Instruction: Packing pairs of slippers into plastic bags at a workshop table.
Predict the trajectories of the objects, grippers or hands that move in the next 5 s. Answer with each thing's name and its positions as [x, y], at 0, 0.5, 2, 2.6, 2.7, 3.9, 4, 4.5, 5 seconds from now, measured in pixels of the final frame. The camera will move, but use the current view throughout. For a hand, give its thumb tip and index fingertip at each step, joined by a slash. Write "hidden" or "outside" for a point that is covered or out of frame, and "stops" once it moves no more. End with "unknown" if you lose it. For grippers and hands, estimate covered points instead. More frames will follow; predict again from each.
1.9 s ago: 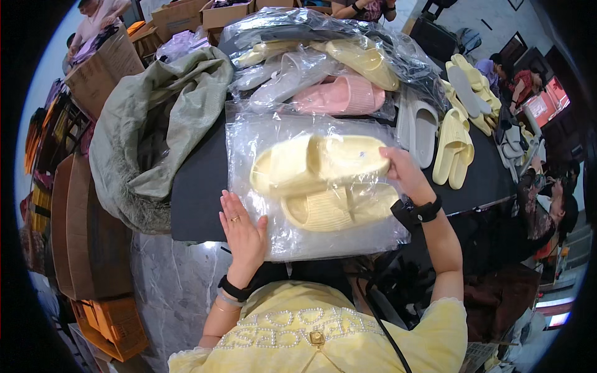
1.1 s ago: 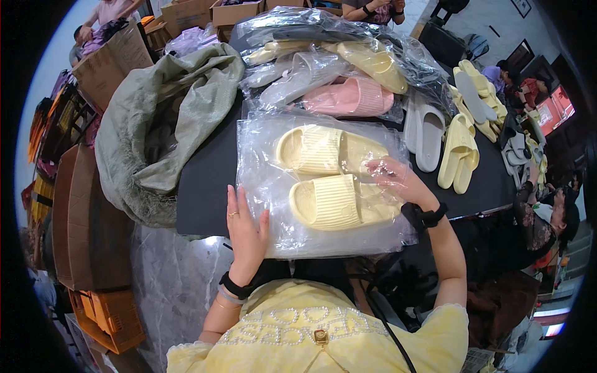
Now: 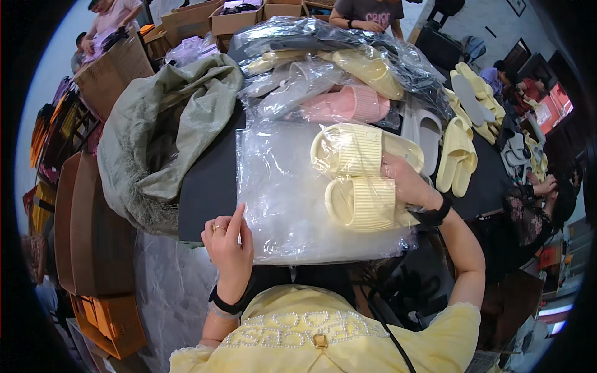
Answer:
pair of yellow slippers: [366, 175] [462, 179] [378, 186] [378, 187] [377, 186] [427, 190] [435, 193] [476, 198] [473, 197]
left hand: [241, 225]/[241, 204] [253, 227]/[244, 209] [255, 127]/[257, 132] [265, 184]/[269, 152] [281, 220]/[276, 185] [275, 217]/[262, 189] stops
right hand: [374, 185]/[367, 169] [458, 177]/[459, 167] [379, 180]/[380, 167] [377, 185]/[378, 174] [376, 183]/[377, 172] [420, 188]/[429, 177] [433, 193]/[444, 182] [477, 202]/[485, 196] [478, 197]/[479, 193]

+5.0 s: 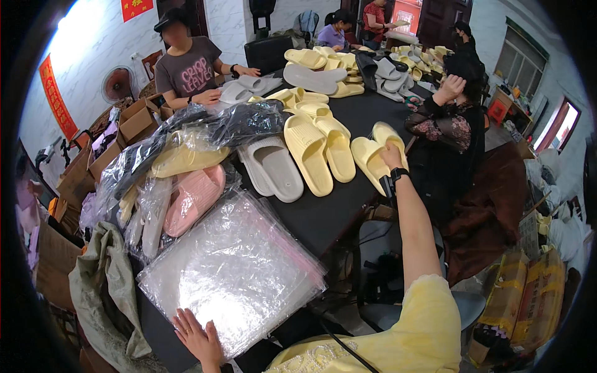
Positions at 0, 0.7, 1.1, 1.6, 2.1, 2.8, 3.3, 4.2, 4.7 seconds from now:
pair of yellow slippers: [319, 151] [319, 151] [319, 151] [319, 151] [319, 151] [319, 151] [322, 144] [346, 125] [320, 121]
right hand: [384, 151]/[383, 146] [400, 157]/[401, 152] [394, 155]/[396, 151] [390, 151]/[392, 152] [394, 153]/[398, 155] [401, 148]/[399, 151] [325, 139]/[332, 139] [347, 141]/[346, 141] [324, 129]/[321, 130]

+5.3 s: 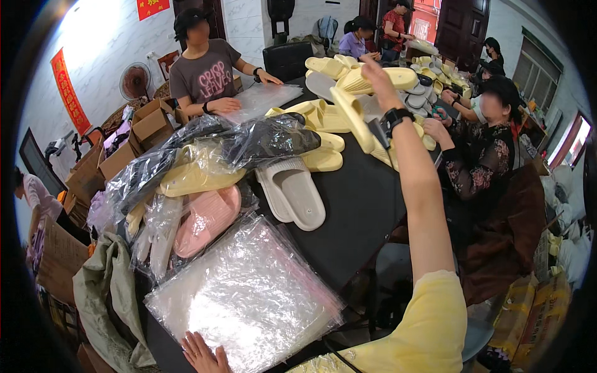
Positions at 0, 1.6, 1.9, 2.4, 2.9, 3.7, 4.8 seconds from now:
pair of yellow slippers: [367, 99] [388, 159] stops
pair of gray slippers: [291, 192] [297, 160] [324, 102] [322, 138] stops
pair of black slippers: [278, 142] [278, 142] [268, 137] [269, 118] [237, 234] [242, 299] [242, 299]
clear plastic bag: [271, 144] [271, 144] [265, 144] [264, 122] [230, 243] [240, 301] [242, 304]
right hand: [362, 66]/[359, 58] [305, 148]/[307, 134] [312, 126]/[324, 118] [290, 117]/[290, 119] [285, 277]/[272, 278] [419, 258]/[398, 244] [330, 295]/[325, 280]

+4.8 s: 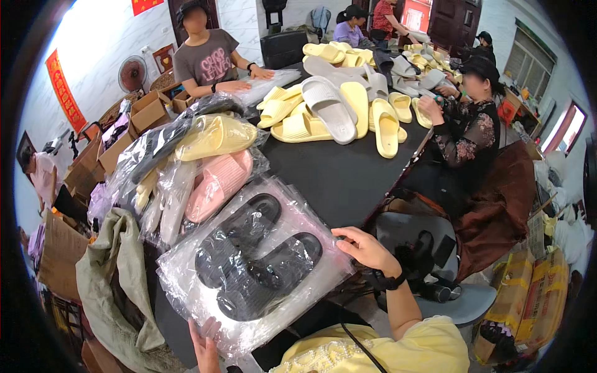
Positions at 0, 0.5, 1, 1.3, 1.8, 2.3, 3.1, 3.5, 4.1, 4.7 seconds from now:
pair of black slippers: [254, 258] [254, 258] [254, 259] [253, 258] [248, 254] [249, 266] [252, 257] [321, 176] [261, 274] [291, 236]
clear plastic bag: [254, 263] [252, 264] [252, 262] [253, 261] [248, 258] [245, 268] [250, 267] [246, 272] [248, 266] [237, 280]
left hand: [210, 337]/[194, 319] [213, 334]/[195, 323] [215, 328]/[192, 319] [216, 326]/[193, 317] [201, 326]/[177, 313] [234, 312]/[198, 305] [239, 312]/[205, 304] [243, 314]/[210, 304] [264, 314]/[230, 299] [228, 341]/[219, 346]
right hand: [340, 244]/[334, 232] [300, 221]/[297, 209] [270, 213]/[277, 197] [264, 203]/[271, 192] [279, 185]/[279, 184] [289, 218]/[289, 226] [260, 243]/[250, 240] [328, 164]/[319, 148] [274, 269]/[269, 265] [303, 219]/[295, 209]

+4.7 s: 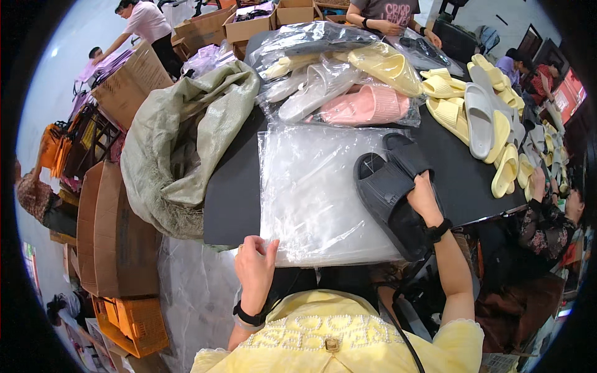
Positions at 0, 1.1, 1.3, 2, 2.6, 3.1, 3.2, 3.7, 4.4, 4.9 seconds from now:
pair of black slippers: [396, 194] [397, 190] [396, 193] [397, 192] [309, 230] [382, 179] [393, 192] [388, 209] stops
clear plastic bag: [331, 196] [332, 194] [333, 194] [348, 186] stops
left hand: [273, 243]/[260, 242] [264, 161]/[250, 155] [278, 132]/[263, 137] [290, 212]/[281, 178] [280, 238]/[278, 216] [303, 237]/[281, 204] [302, 236]/[281, 204] [296, 233]/[282, 204] unknown
right hand: [414, 188]/[413, 176] [413, 189]/[412, 172] [412, 191]/[408, 172] [410, 190]/[411, 178] [322, 227]/[318, 220] [387, 179]/[387, 171] [400, 191]/[400, 183] [390, 217]/[392, 198] stops

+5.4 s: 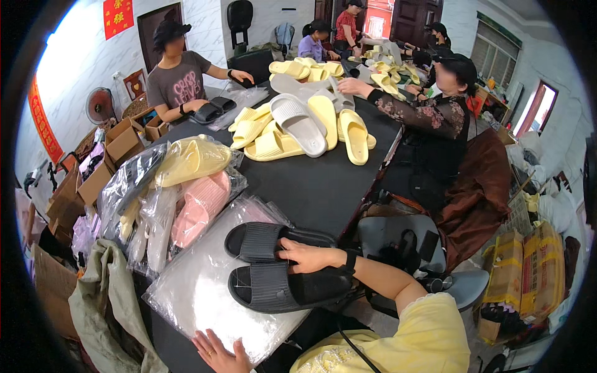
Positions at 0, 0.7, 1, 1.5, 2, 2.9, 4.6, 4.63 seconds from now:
pair of black slippers: [284, 267] [295, 238] [332, 116] [325, 121] stops
pair of yellow slippers: [192, 160] [192, 160] [192, 160] [192, 160] [193, 159] [263, 290] [236, 285] [236, 285]
clear plastic bag: [194, 159] [194, 159] [194, 159] [194, 159] [195, 158] [258, 283] [238, 277] [238, 277]
left hand: [238, 341]/[208, 331] [238, 340]/[209, 331] [238, 340]/[209, 330] [242, 339]/[211, 331] [243, 338]/[213, 331] [241, 337]/[211, 327] [249, 353]/[214, 337] [248, 352]/[217, 337]
right hand: [289, 272]/[277, 256] [307, 232]/[297, 224] [337, 114]/[334, 104] [272, 183]/[268, 182] [234, 142]/[238, 152] [296, 329]/[265, 323] [288, 201]/[290, 189] [291, 203]/[294, 196]

